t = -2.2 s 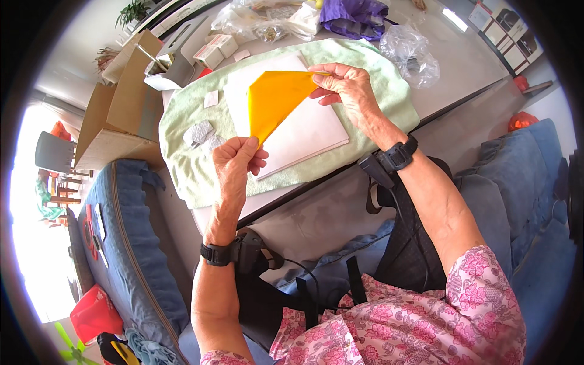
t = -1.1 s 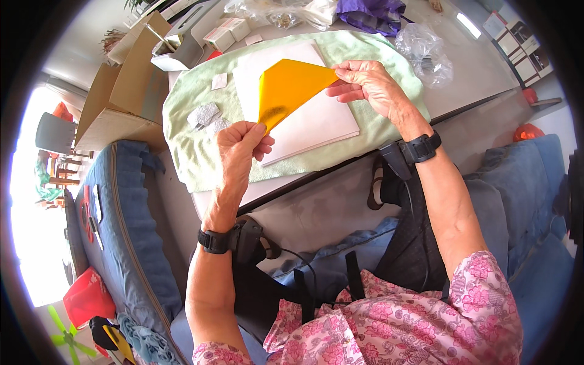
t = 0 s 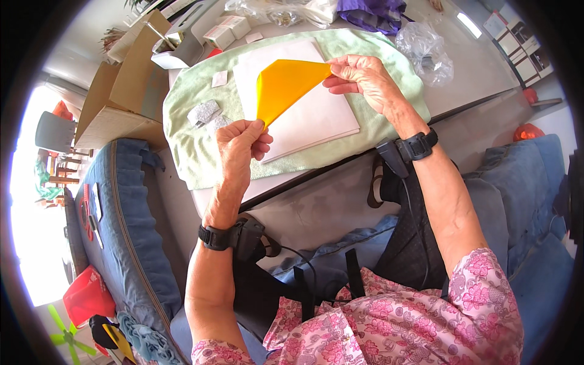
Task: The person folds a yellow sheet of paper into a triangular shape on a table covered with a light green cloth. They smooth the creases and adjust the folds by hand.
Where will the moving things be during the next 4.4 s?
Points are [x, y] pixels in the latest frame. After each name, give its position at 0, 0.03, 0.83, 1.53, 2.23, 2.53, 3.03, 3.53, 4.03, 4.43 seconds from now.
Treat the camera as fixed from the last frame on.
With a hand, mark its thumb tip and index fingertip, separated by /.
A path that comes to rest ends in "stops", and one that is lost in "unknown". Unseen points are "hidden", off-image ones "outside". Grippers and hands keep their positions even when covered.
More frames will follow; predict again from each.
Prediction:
folded gold foil paper: [284, 85] [284, 85] [302, 78] [296, 77] [279, 77] [279, 82] [282, 95] [278, 99] [270, 118] [279, 123]
left hand: [259, 120]/[266, 129] [259, 120]/[266, 129] [283, 119]/[289, 129] [286, 116]/[292, 127] [285, 115]/[274, 118] [275, 113]/[269, 119] [266, 110]/[271, 117] [261, 104]/[260, 113] [248, 104]/[248, 108] [259, 106]/[258, 109]
right hand: [332, 66]/[326, 66] [331, 67]/[325, 66] [341, 68]/[335, 63] [308, 84]/[303, 95] [290, 102]/[289, 115] [284, 102]/[291, 118] [290, 97]/[303, 113] [290, 103]/[300, 118] [281, 117]/[293, 134] [284, 97]/[293, 104]

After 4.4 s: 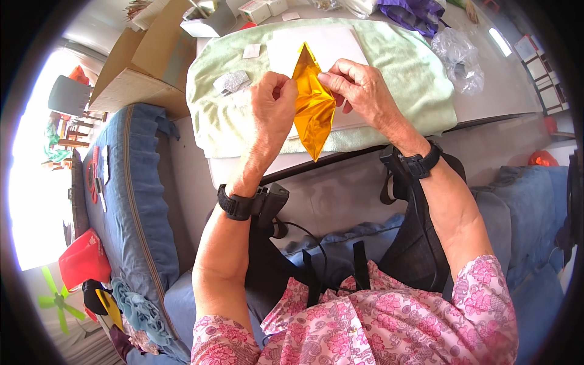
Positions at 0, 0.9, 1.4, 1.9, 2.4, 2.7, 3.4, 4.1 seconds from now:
folded gold foil paper: [312, 101] [316, 99] [302, 91] [305, 79] [312, 65] stops
left hand: [294, 81]/[292, 84] [291, 82]/[293, 86] [276, 79]/[282, 88] [288, 76]/[290, 90] [306, 90]/[307, 100] [306, 89]/[307, 99] [306, 91]/[308, 101] [304, 89]/[304, 98]
right hand: [322, 76]/[328, 85] [331, 72]/[343, 85] [319, 82]/[333, 103] [325, 94]/[329, 110] [326, 81]/[335, 101] [328, 85]/[334, 101] [335, 86]/[339, 99] [336, 82]/[342, 94]

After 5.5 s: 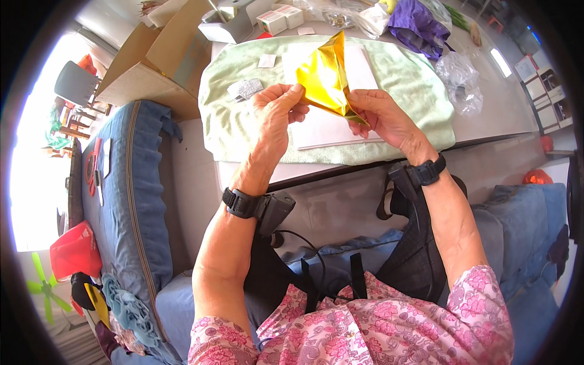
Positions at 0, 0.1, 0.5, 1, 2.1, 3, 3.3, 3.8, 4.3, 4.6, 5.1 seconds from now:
folded gold foil paper: [327, 78] [325, 78] [313, 78] [315, 78] [324, 80] [320, 86] [330, 89] [350, 103] [352, 105] [357, 106] [357, 83]
left hand: [299, 85]/[303, 93] [297, 84]/[302, 91] [289, 81]/[295, 90] [289, 83]/[296, 92] [299, 85]/[305, 93] [284, 83]/[293, 88] [294, 85]/[301, 91] [318, 94]/[320, 100] [320, 95]/[324, 101] [321, 98]/[326, 103] [310, 90]/[317, 102]
right hand: [352, 96]/[346, 109] [351, 90]/[344, 101] [337, 104]/[343, 102] [340, 104]/[346, 105] [348, 97]/[357, 102] [350, 108]/[354, 108] [364, 81]/[356, 84] [370, 71]/[360, 75] [371, 73]/[363, 73] [374, 72]/[368, 76] [377, 71]/[375, 78]

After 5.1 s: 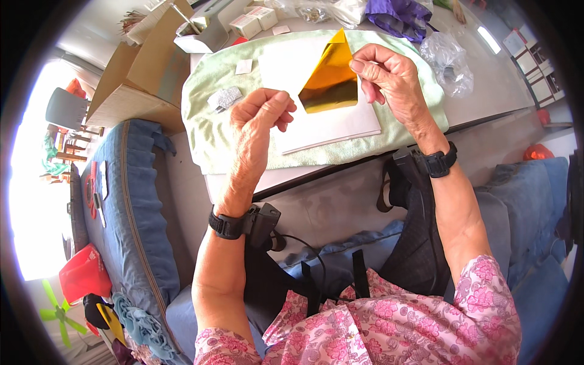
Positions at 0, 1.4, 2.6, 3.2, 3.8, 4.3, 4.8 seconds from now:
folded gold foil paper: [332, 78] [298, 76] [300, 81] [302, 79] [305, 83] [305, 81] [312, 74]
left hand: [283, 94]/[293, 104] [289, 103]/[293, 110] [287, 108]/[292, 116] [285, 108]/[290, 117] [288, 110]/[292, 118] [290, 111]/[294, 119] [276, 106]/[280, 110]
right hand: [352, 63]/[351, 70] [314, 99]/[322, 116] [321, 104]/[324, 117] [324, 99]/[324, 113] [320, 105]/[324, 115] [325, 103]/[325, 112] [338, 94]/[344, 92]

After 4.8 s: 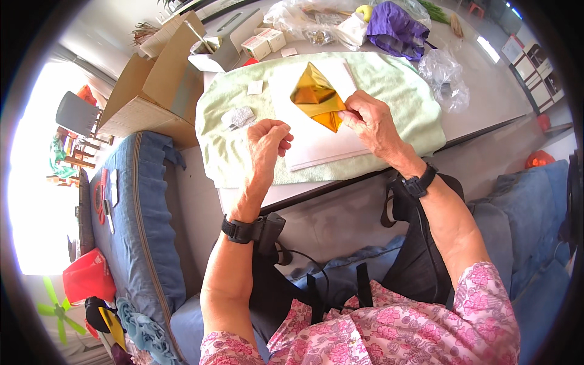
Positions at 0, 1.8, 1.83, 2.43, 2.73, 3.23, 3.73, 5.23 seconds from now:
folded gold foil paper: [318, 97] [315, 154] [315, 154] [315, 116] [313, 115] [298, 99] [311, 92] [304, 103]
left hand: [285, 127]/[289, 130] [281, 121]/[283, 136] [282, 121]/[284, 137] [322, 148]/[312, 143] [307, 145]/[303, 149] [279, 125]/[279, 131] [296, 121]/[297, 127] [294, 131]/[295, 137]
right hand: [341, 115]/[347, 113] [343, 126]/[339, 123] [344, 126]/[339, 122] [351, 107]/[348, 102] [347, 108]/[343, 101] [326, 115]/[335, 118] [319, 116]/[321, 131] [325, 119]/[327, 132]

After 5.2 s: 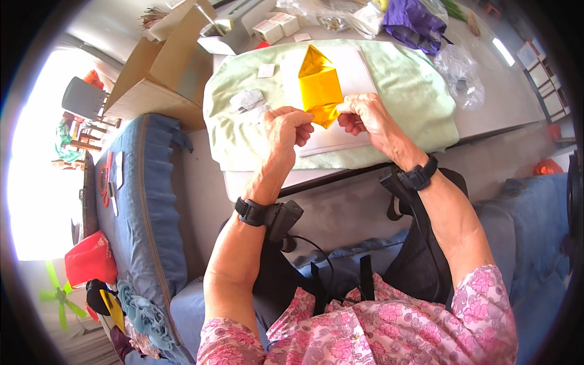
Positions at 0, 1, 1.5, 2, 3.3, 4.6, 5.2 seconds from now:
folded gold foil paper: [319, 87] [140, 35] hidden hidden hidden hidden hidden
left hand: [308, 114]/[309, 121] [205, 46]/[222, 52] [291, 123]/[285, 118] [249, 117]/[243, 111] [317, 129]/[317, 114] stops
right hand: [341, 104]/[342, 118] [350, 93]/[354, 114] [364, 88]/[365, 107] [359, 95]/[362, 110] [387, 107]/[380, 104] [385, 113]/[378, 107] [386, 122]/[380, 109]

